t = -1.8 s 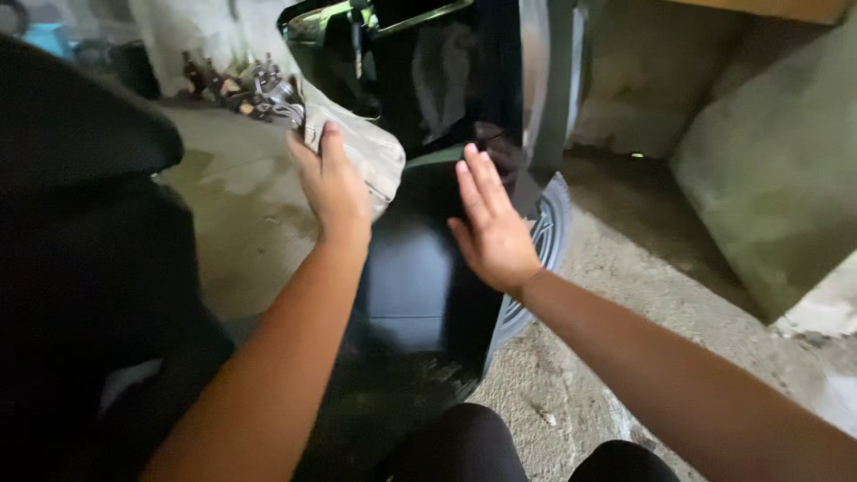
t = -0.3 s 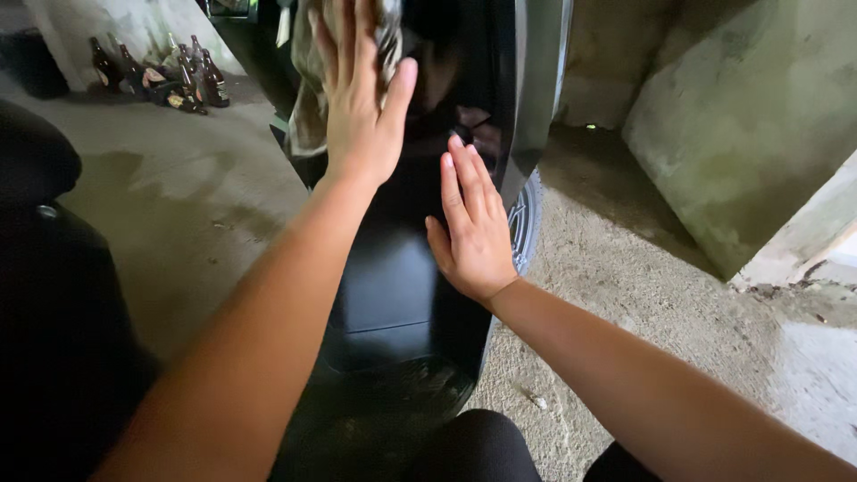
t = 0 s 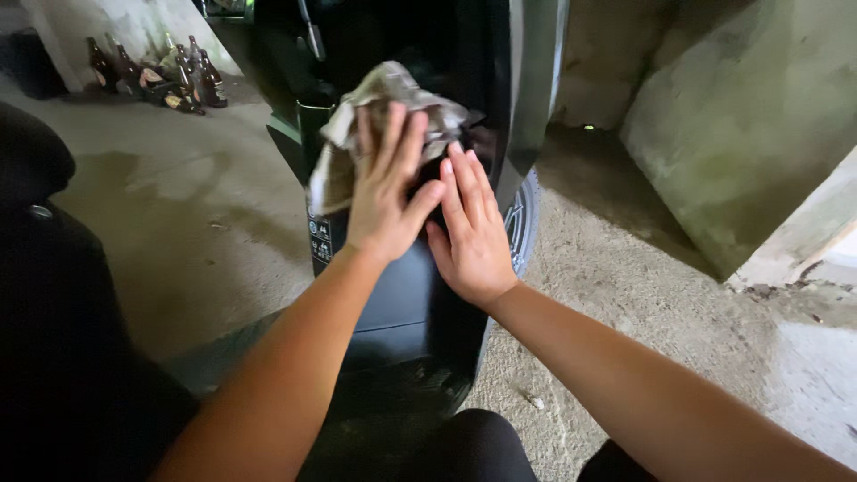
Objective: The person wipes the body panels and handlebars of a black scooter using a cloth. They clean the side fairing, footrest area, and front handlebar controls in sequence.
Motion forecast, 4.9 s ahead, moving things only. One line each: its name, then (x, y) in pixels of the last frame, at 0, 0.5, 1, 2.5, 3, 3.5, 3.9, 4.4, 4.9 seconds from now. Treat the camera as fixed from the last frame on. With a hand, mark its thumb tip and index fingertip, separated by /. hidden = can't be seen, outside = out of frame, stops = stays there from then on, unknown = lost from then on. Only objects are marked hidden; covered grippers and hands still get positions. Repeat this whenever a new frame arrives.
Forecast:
beige striped cleaning cloth: (382, 123) (330, 234) (363, 156) hidden (377, 178) (449, 283) (465, 292) (448, 359) (478, 286)
left hand: (446, 182)/(419, 115) (346, 252)/(348, 207) (374, 186)/(365, 146) unknown
right hand: (433, 224)/(446, 163) (465, 302)/(496, 228) (452, 325)/(445, 271) (480, 273)/(498, 212) (484, 286)/(497, 229) (532, 233)/(494, 235) (529, 253)/(520, 247) (484, 283)/(477, 248) (542, 205)/(537, 198)

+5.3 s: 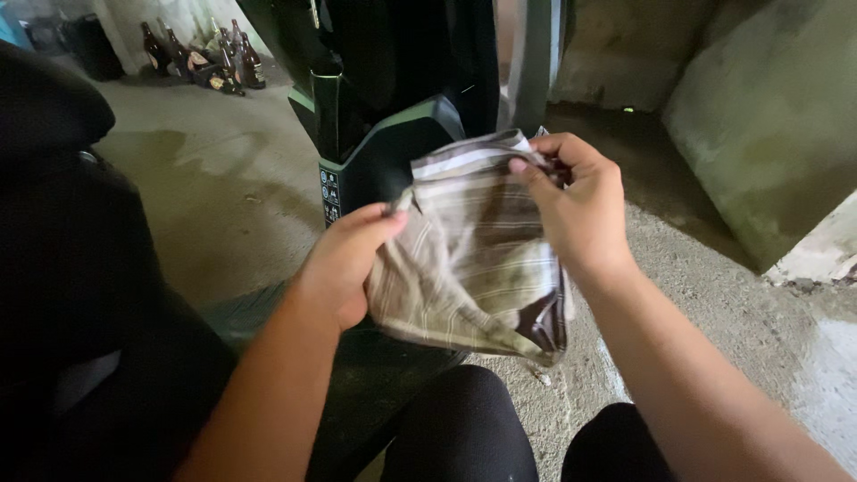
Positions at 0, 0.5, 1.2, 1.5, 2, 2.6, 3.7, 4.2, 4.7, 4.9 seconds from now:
beige striped cleaning cloth: (475, 252) (431, 229) (462, 259) (493, 257) (458, 282) (386, 227) (366, 92) (387, 83) (413, 73) (425, 67)
left hand: (404, 211)/(415, 213) (406, 211)/(422, 196) (353, 198)/(373, 198) (464, 290)/(475, 250) (452, 254)/(466, 240) (354, 215)/(358, 220) (428, 158)/(396, 92) unknown
right hand: (512, 166)/(519, 161) (514, 205)/(493, 207) (503, 205)/(496, 180) (478, 201)/(463, 162) (474, 269)/(462, 195) (442, 239)/(435, 205) (486, 237)/(501, 164) (493, 240)/(504, 165) (495, 249)/(502, 169) (483, 246)/(497, 178)

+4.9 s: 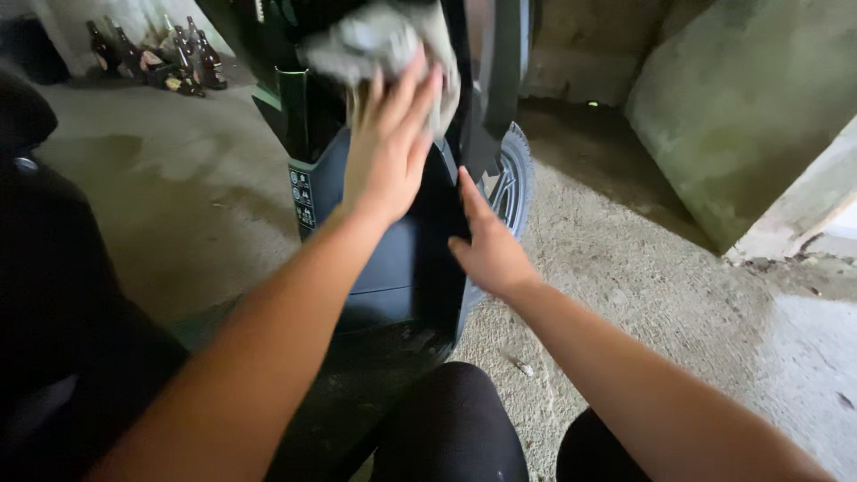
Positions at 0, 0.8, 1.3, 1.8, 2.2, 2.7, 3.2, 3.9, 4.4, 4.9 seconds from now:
beige striped cleaning cloth: (386, 60) (386, 95) (372, 111) (293, 146) (357, 108) (319, 137) (366, 113) (322, 242) (323, 190) (378, 185)
left hand: (428, 116)/(431, 65) (444, 125)/(390, 72) (433, 126)/(387, 89) (340, 156)/(310, 119) (410, 129)/(367, 86) (386, 144)/(345, 109) (395, 141)/(379, 102) (287, 228)/(303, 225) (303, 166)/(308, 159) (441, 202)/(394, 155)
right hand: (458, 241)/(467, 172) (472, 238)/(463, 229) (494, 368)/(501, 354) (437, 201)/(469, 165) (439, 205)/(468, 170) stops

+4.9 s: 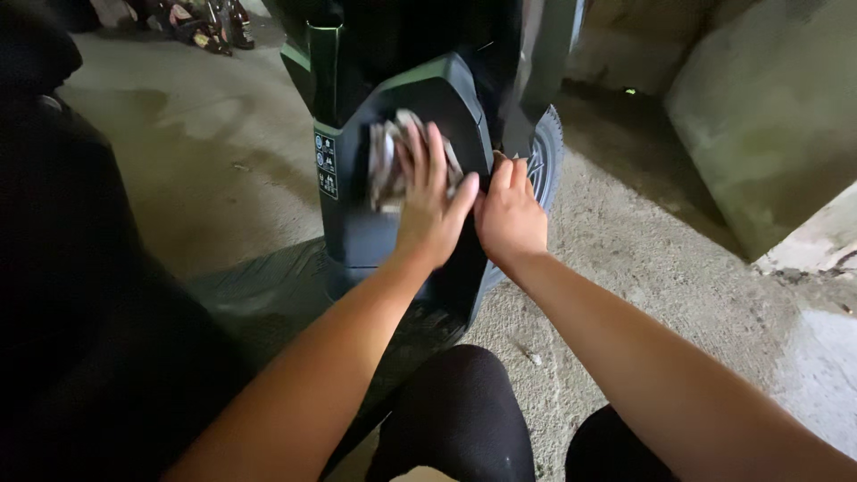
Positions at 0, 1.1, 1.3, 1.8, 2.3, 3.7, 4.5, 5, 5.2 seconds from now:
beige striped cleaning cloth: (408, 161) (345, 137) (350, 137) (410, 100) (402, 292) (468, 125) (483, 150) (497, 185) (492, 161)
left hand: (471, 184)/(428, 132) (390, 181)/(393, 133) (399, 183)/(399, 135) (462, 117)/(432, 70) (434, 303)/(441, 276) (7, 155)/outside (363, 403)/(336, 332) (385, 405)/(350, 348) (385, 401)/(346, 350)
right hand: (472, 191)/(500, 155) (467, 187)/(503, 155) (466, 188)/(502, 156) (472, 192)/(505, 155) (468, 189)/(504, 156) (472, 191)/(459, 142) (473, 187)/(487, 135) (490, 213)/(502, 169) (487, 199)/(493, 150)

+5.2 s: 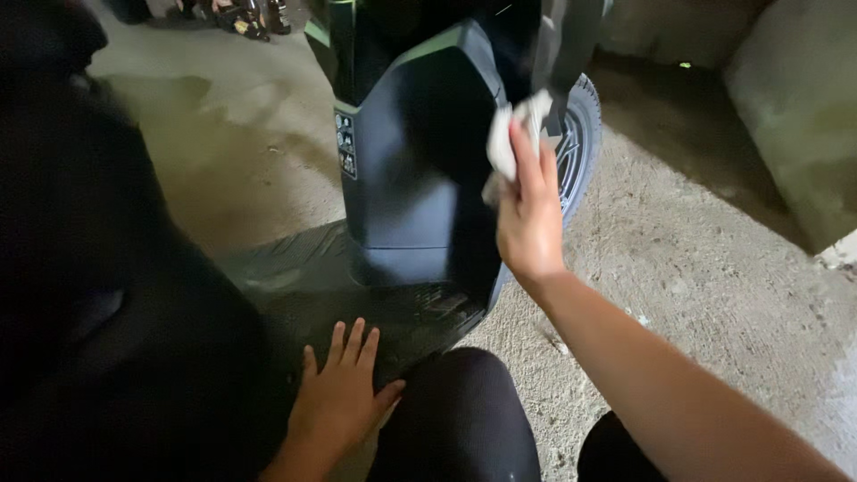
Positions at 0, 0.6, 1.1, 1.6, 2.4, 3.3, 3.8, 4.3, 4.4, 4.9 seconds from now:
beige striped cleaning cloth: (516, 141) outside outside (602, 75) (455, 84) (462, 108) (469, 130) (385, 15) (360, 15) outside
left hand: (403, 383)/(367, 331) (407, 385)/(377, 332) (412, 388)/(381, 339) (409, 389)/(376, 337) (395, 400)/(370, 331) (428, 146)/(428, 120) (430, 131)/(425, 101) (339, 13)/outside outside (322, 250)/(320, 231)
right hand: (510, 182)/(517, 129) (551, 39)/outside outside (605, 88)/(607, 64) (464, 137)/(434, 90) (473, 152)/(457, 109) (478, 101)/(477, 82) outside (373, 37)/outside (435, 63)/(391, 22)

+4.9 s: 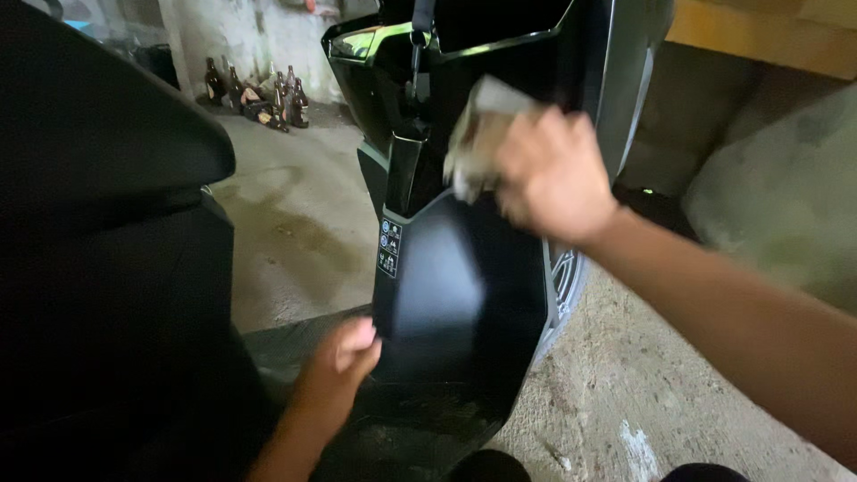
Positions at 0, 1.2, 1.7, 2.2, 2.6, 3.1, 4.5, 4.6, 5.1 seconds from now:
beige striped cleaning cloth: (485, 134) (520, 195) (533, 254) (361, 225) (410, 194) (417, 169) (449, 163) (479, 153) (384, 223)
left hand: (377, 344)/(370, 322) (379, 473)/(361, 429) (386, 465)/(361, 422) (370, 214)/(351, 219) (463, 221)/(419, 184) (464, 196)/(437, 155) (492, 207)/(468, 155) (505, 207)/(486, 153) (418, 226)/(376, 210)
right hand: (509, 192)/(480, 160) (534, 243)/(513, 204) (546, 288)/(517, 246) (491, 309)/(484, 268) (515, 328)/(507, 314) (516, 331)/(507, 317) (513, 339)/(504, 324) stops

